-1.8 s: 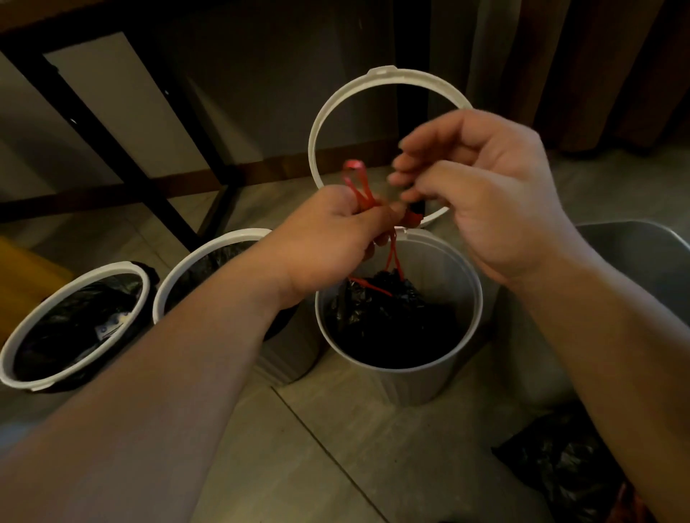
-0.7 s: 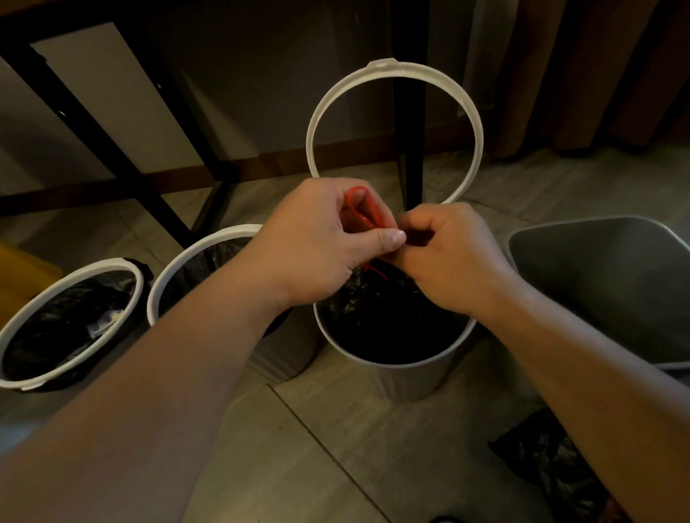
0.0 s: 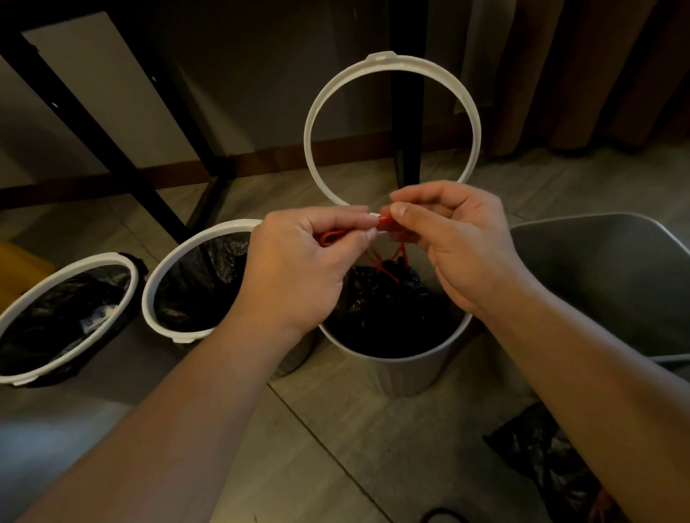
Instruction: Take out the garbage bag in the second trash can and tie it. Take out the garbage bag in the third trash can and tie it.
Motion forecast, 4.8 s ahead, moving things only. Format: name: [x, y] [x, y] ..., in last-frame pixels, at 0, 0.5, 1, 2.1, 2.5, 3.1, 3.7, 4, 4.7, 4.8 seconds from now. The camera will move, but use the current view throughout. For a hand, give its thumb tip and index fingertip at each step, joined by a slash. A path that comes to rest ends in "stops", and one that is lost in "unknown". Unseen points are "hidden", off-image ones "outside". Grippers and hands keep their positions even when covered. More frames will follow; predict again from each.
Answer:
black garbage bag with red drawstring: [386, 311] [387, 308] [385, 310] [379, 288] [311, 81] [356, 494] [423, 452] [426, 456] [268, 389] [268, 389]
left hand: [367, 232]/[374, 218] [296, 312]/[300, 307] [277, 305]/[283, 319] [338, 123]/[333, 126] unknown
right hand: [403, 208]/[395, 194] [469, 209]/[468, 191] [466, 208]/[474, 185] [464, 274]/[458, 254] [464, 245]/[465, 163] [454, 436]/[433, 421] [482, 423]/[483, 429] [496, 436]/[489, 433] [331, 405]/[334, 396] [288, 398]/[294, 385]

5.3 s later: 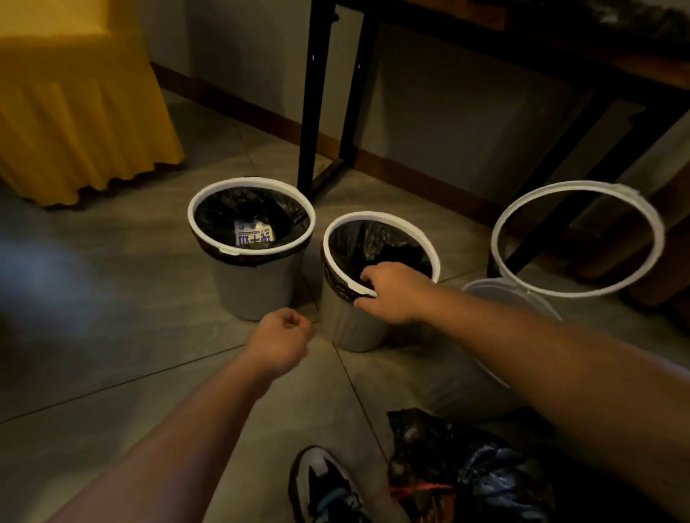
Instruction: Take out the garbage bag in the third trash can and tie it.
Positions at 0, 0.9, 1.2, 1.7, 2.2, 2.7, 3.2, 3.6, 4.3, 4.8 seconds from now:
black garbage bag with red drawstring: [377, 250] [377, 250] [377, 250] [377, 250] [377, 250] [377, 250] [374, 275] [377, 276] [379, 270] [383, 272]
white trash can rim ring: [382, 257] [384, 233] [387, 193] [426, 152] [437, 154] [438, 153] [418, 197] stops
left hand: [309, 326]/[310, 330] [334, 269]/[323, 264] [336, 271]/[328, 265] [336, 263]/[329, 261] [333, 263]/[328, 256] [329, 255]/[331, 246] [338, 241]/[336, 232] [334, 231]/[332, 227] [338, 215]/[348, 216] [345, 251]/[357, 242]
right hand: [355, 301]/[362, 282] [353, 282]/[360, 292] [378, 225]/[380, 217] [463, 154]/[459, 149] [453, 202]/[465, 186] [441, 212]/[454, 199] [415, 227]/[414, 233] [421, 232]/[416, 238] [419, 231]/[413, 235] [415, 237]/[413, 223]

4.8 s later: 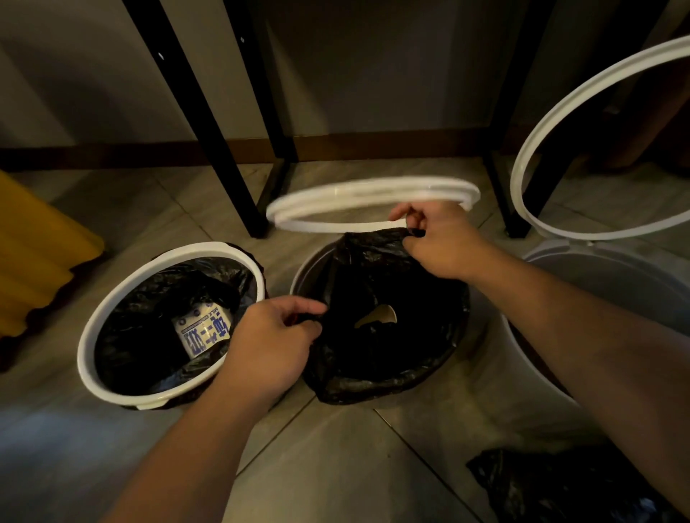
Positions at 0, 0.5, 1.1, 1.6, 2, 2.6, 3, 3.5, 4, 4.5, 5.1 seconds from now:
black garbage bag with red drawstring: [383, 315] [374, 319] [376, 321] [376, 320] [374, 333] [379, 334] [381, 329] [380, 328] [392, 310] [397, 312] [405, 317]
left hand: [316, 322]/[326, 302] [266, 339]/[293, 313] [271, 320]/[278, 305] [287, 326]/[277, 313] [274, 351]/[261, 341] [253, 364]/[250, 360] [240, 361]/[247, 356] [236, 355]/[242, 352] [232, 358]/[232, 359] [247, 329]/[244, 317] [155, 271]/[240, 255]
right hand: [405, 242]/[394, 228] [403, 255]/[399, 245] [375, 239]/[370, 238] [427, 290]/[416, 260] [448, 304]/[463, 286] [459, 318]/[474, 293] [484, 261]/[489, 255] [467, 295]/[477, 296] [504, 295]/[500, 261] [492, 278]/[497, 251] [482, 274]/[486, 281]

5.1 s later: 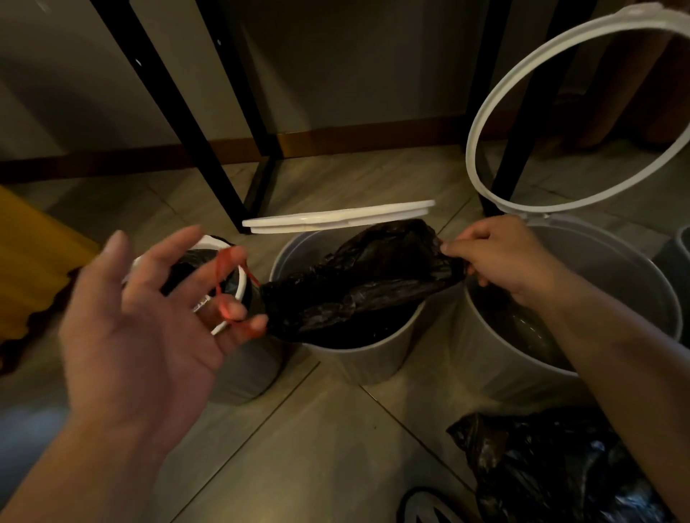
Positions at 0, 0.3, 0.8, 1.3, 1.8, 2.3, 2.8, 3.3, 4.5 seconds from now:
black garbage bag with red drawstring: [361, 284] [369, 282] [383, 284] [367, 318] [378, 310] [334, 334] [309, 323] [311, 320] [339, 316]
left hand: [126, 242]/[206, 233] [191, 234]/[268, 240] [346, 252]/[360, 260] [323, 224]/[355, 244] [293, 223]/[354, 249] [287, 198]/[341, 216] [236, 118]/[297, 152] [266, 184]/[275, 168] [170, 201]/[198, 207]
right hand: [442, 247]/[445, 254] [435, 239]/[437, 238] [410, 243]/[414, 246] [377, 271]/[361, 251] [397, 258]/[386, 243] [298, 313]/[298, 271] [302, 295]/[318, 295] [301, 287]/[323, 305] [372, 248]/[371, 235]

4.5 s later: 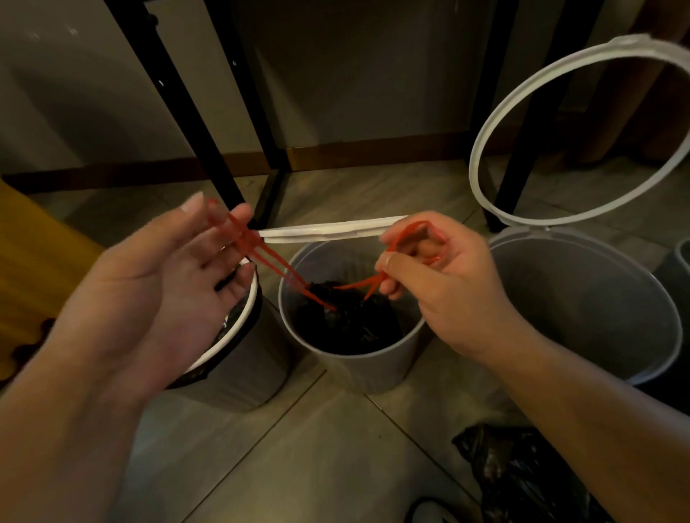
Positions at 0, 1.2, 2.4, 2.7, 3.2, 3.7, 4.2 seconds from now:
black garbage bag with red drawstring: [350, 319] [357, 327] [358, 334] [351, 323] [344, 320] [350, 319] [346, 324]
left hand: [201, 212]/[223, 217] [328, 243]/[352, 278] [324, 315]/[345, 298] [310, 291]/[329, 268] [255, 326]/[271, 324] [237, 348]/[255, 350] [303, 303]/[309, 294]
right hand: [381, 257]/[380, 244] [367, 264]/[363, 256] [346, 285]/[333, 263] [366, 268]/[358, 251] [435, 246]/[434, 242] [438, 259]/[433, 254] [388, 249]/[387, 238]

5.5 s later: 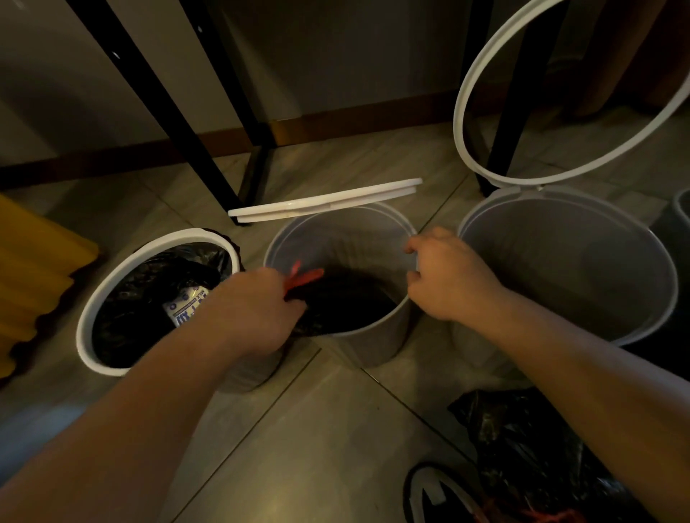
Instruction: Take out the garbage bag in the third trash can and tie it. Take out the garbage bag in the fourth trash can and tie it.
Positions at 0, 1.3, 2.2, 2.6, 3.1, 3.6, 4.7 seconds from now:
black garbage bag with red drawstring: [340, 302] [233, 495] [393, 399] [386, 399] stops
white trash can rim ring: [158, 302] [158, 302] [158, 302] [158, 302] [158, 302] [160, 305] [129, 161]
left hand: [303, 300]/[285, 304] [105, 405]/[100, 360] [370, 436]/[359, 426] [260, 452]/[258, 451] [80, 480]/[83, 469] [91, 445]/[103, 440] [108, 348]/[116, 355]
right hand: [408, 275]/[405, 250] [406, 284]/[411, 256] [408, 283]/[404, 260] [334, 337]/[333, 339] [94, 416]/[117, 400] [135, 382]/[139, 370] [121, 170]/[105, 123]

